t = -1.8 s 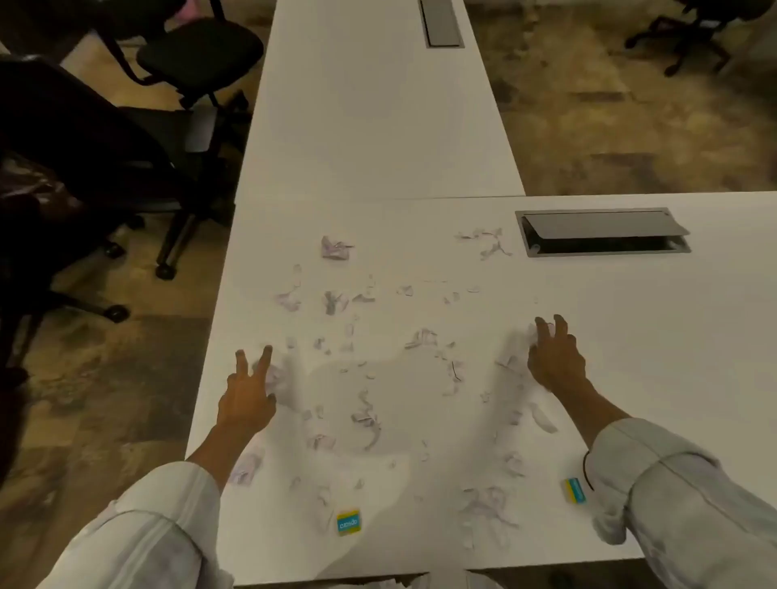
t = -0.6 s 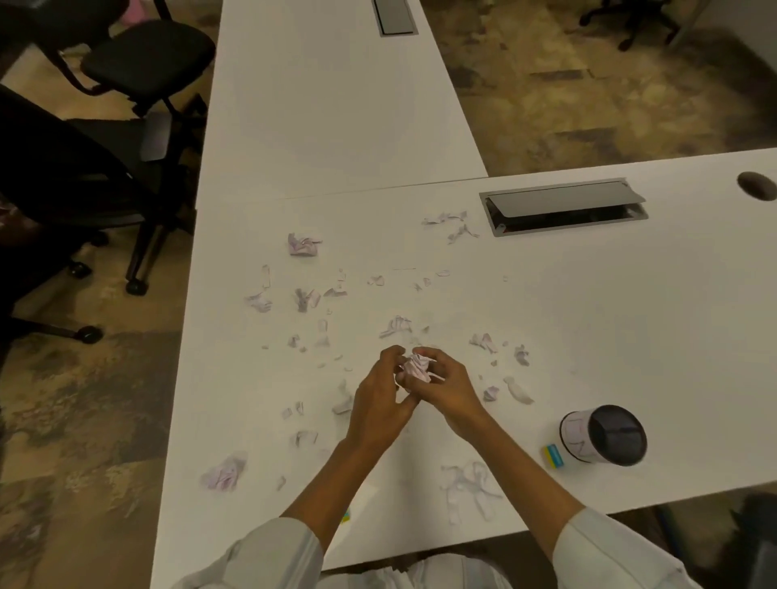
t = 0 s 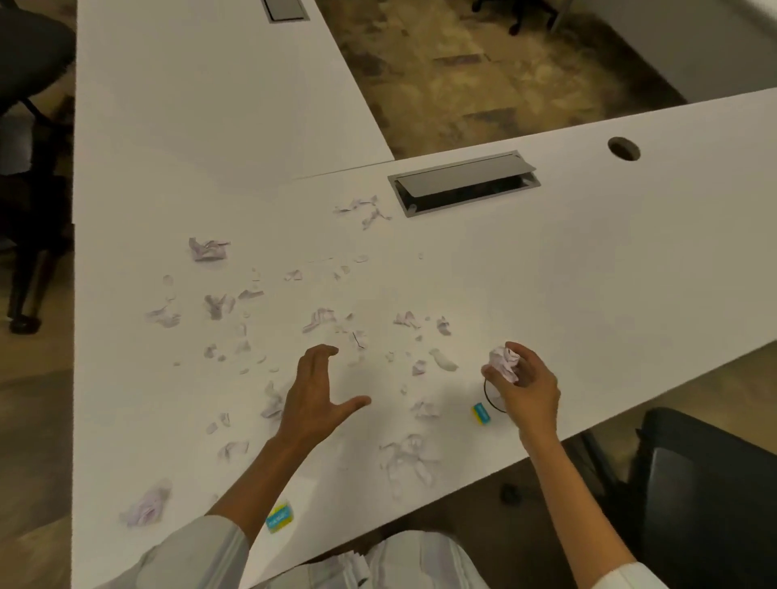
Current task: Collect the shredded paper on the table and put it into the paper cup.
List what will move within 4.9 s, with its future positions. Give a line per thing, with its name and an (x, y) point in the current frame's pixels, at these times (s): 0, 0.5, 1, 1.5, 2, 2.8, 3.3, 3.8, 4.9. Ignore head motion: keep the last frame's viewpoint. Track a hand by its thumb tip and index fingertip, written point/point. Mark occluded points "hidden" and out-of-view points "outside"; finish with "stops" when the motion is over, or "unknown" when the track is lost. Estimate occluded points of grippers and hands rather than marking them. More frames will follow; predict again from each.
yellow and blue eraser: (279, 519) (279, 519) (279, 519) (279, 519) (279, 519) (289, 497) (320, 435) (505, 373) hidden
wad of shredded paper: (504, 362) (525, 373) (516, 377) (507, 380) (507, 380) (507, 380) (507, 380) hidden hidden
crumpled paper scrap: (147, 505) (147, 505) (147, 505) hidden hidden (164, 503) (244, 427) (461, 365) hidden
left hand: (372, 398)/(337, 351) (353, 400)/(321, 363) (261, 434)/(231, 408) (192, 505)/(140, 473) (173, 512)/(159, 487) (178, 505)/(169, 491) (258, 426)/(257, 411) (471, 371)/(467, 357) (476, 401)/(459, 352)
right hand: (484, 369)/(504, 347) (508, 378)/(534, 358) (496, 370)/(531, 350) (289, 443)/(297, 389) (213, 497)/(212, 440) (287, 477)/(269, 476) (326, 414)/(319, 411) (514, 356)/(517, 352) (550, 369)/(541, 351)

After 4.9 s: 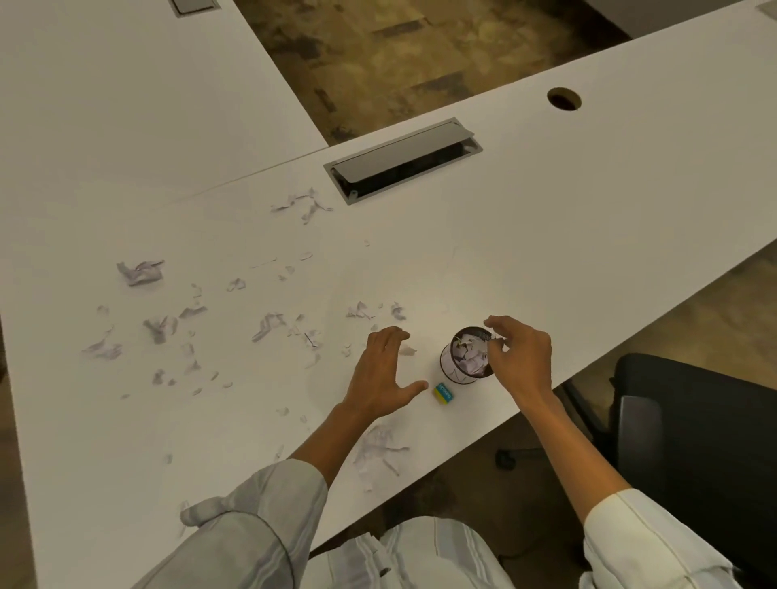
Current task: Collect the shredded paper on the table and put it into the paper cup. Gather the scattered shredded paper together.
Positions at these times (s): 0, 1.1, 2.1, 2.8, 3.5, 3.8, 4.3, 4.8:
yellow and blue eraser: (443, 392) (368, 401) hidden (472, 337) stops
tangle of paper strips: (380, 451) (363, 452) (401, 380) (481, 352) stops
left hand: (428, 383)/(407, 336) (286, 508)/(262, 437) (282, 478)/(282, 455) (308, 434)/(306, 411) (303, 443)/(300, 422) (283, 454)/(280, 429) (258, 476)/(248, 447) (233, 512)/(160, 469)
right hand: (498, 339)/(488, 322) (348, 472)/(361, 397) (400, 384)/(386, 363) (474, 356)/(479, 329) (471, 354)/(482, 333) (534, 318)/(547, 309) (384, 378)/(387, 357) (365, 363)/(399, 338)

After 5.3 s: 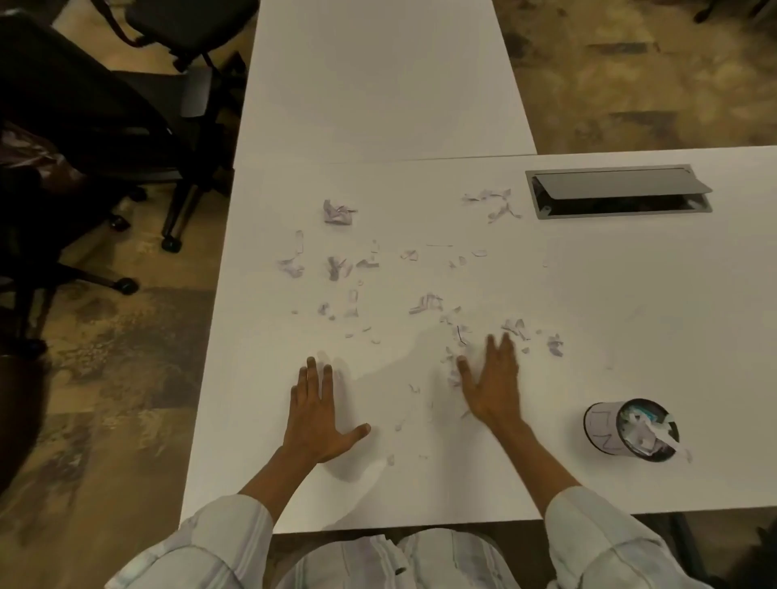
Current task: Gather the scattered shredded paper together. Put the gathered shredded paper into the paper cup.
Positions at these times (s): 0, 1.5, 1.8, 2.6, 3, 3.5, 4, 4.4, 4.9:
left hand: (371, 425)/(322, 363) (372, 277)/(361, 240) (393, 321)/(382, 278) (343, 380)/(371, 352) (409, 357)/(441, 339) (635, 418)/(661, 398) (662, 431)/(651, 402) (654, 422)/(649, 408) (638, 427)/(654, 411)
right hand: (461, 360)/(494, 337) (396, 254)/(407, 235) (418, 299)/(414, 285) (465, 391)/(452, 386) (504, 368)/(494, 357) (678, 434)/(666, 419) (669, 434)/(685, 422) (677, 443)/(682, 424) (615, 441)/(631, 416)

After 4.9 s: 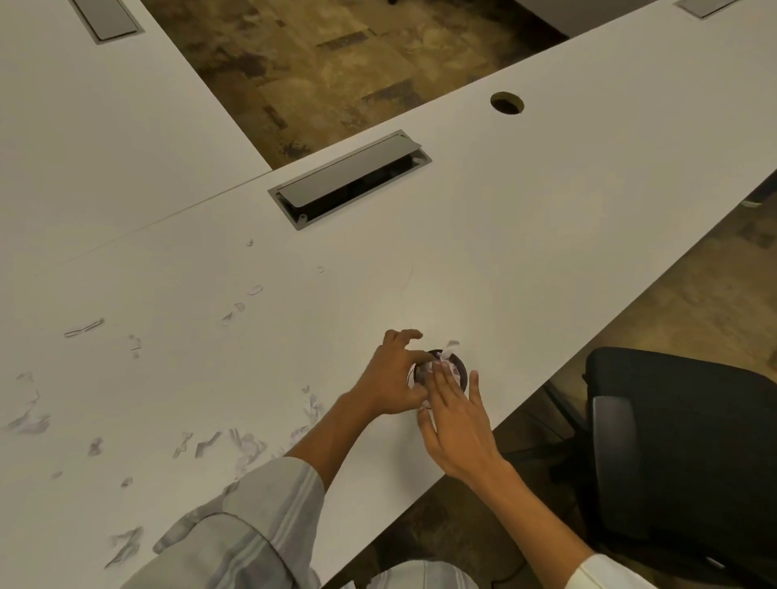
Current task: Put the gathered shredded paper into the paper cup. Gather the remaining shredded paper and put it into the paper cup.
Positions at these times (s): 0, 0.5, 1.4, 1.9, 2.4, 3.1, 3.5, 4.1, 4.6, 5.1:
left hand: (425, 384)/(433, 361) (386, 377)/(393, 352) (276, 449)/(274, 429) (234, 476)/(230, 456) (174, 538)/(112, 505) (128, 520)/(36, 501) (62, 463)/outside (79, 358)/(7, 363) (131, 327)/(113, 307) (198, 428)/(183, 398)
right hand: (418, 405)/(427, 372) (426, 386)/(421, 368) (431, 443)/(427, 435) (427, 389)/(439, 361) (310, 463)/(332, 407) (267, 372)/(295, 338) (300, 292)/(334, 269) (217, 279)/(246, 249) (143, 335)/(154, 303) (209, 437)/(195, 405)

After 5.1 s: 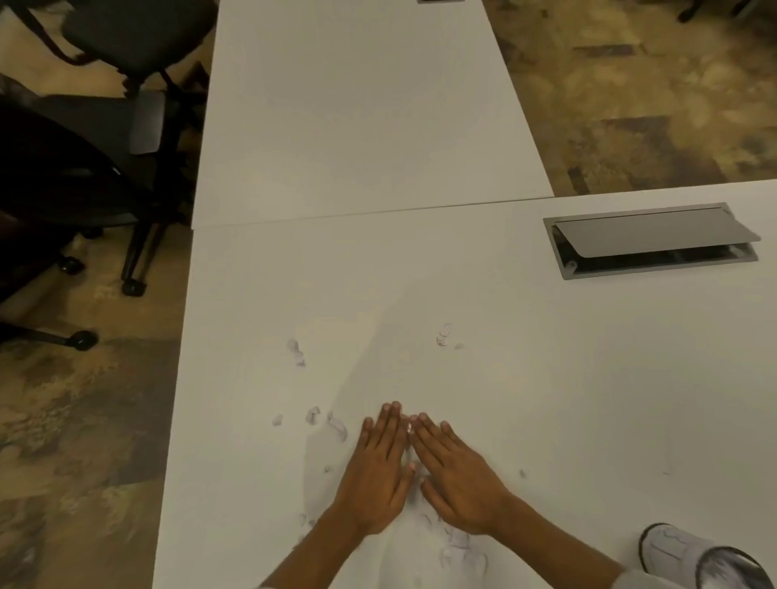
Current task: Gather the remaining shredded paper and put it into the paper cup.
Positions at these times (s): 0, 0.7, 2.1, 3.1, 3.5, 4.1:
pile of shredded paper: (452, 540) (452, 540) (403, 525) (397, 529) (385, 528) (384, 536)
left hand: (413, 459)/(404, 415) (362, 408)/(333, 374) (375, 538)/(337, 473) outside/(273, 517) (325, 518)/(273, 436) outside/(321, 513)
right hand: (420, 476)/(413, 430) (400, 432)/(400, 387) (435, 532)/(452, 478) outside/(459, 538) (396, 567)/(437, 497) outside/(424, 520)

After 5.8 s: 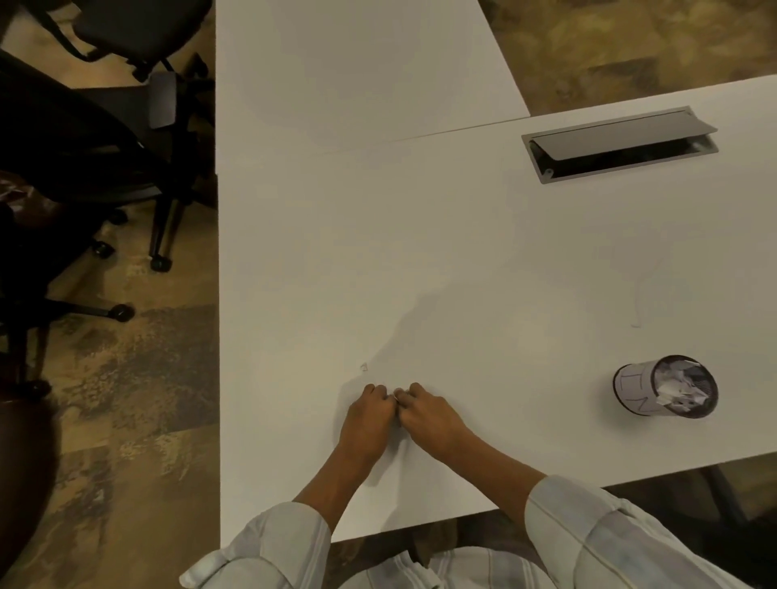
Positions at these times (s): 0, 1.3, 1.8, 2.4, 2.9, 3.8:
pile of shredded paper: (395, 398) (691, 388) (691, 377) (678, 387) (679, 382) (685, 383)
left hand: (384, 409)/(389, 404) (707, 380)/(706, 376) (721, 403)/(708, 348) (695, 401)/(691, 371) (678, 394)/(672, 342) (428, 437)/(358, 372)
right hand: (412, 415)/(399, 400) (722, 385)/(712, 376) (713, 396)/(728, 359) (710, 401)/(711, 384) (712, 388)/(717, 375) (523, 372)/(556, 350)

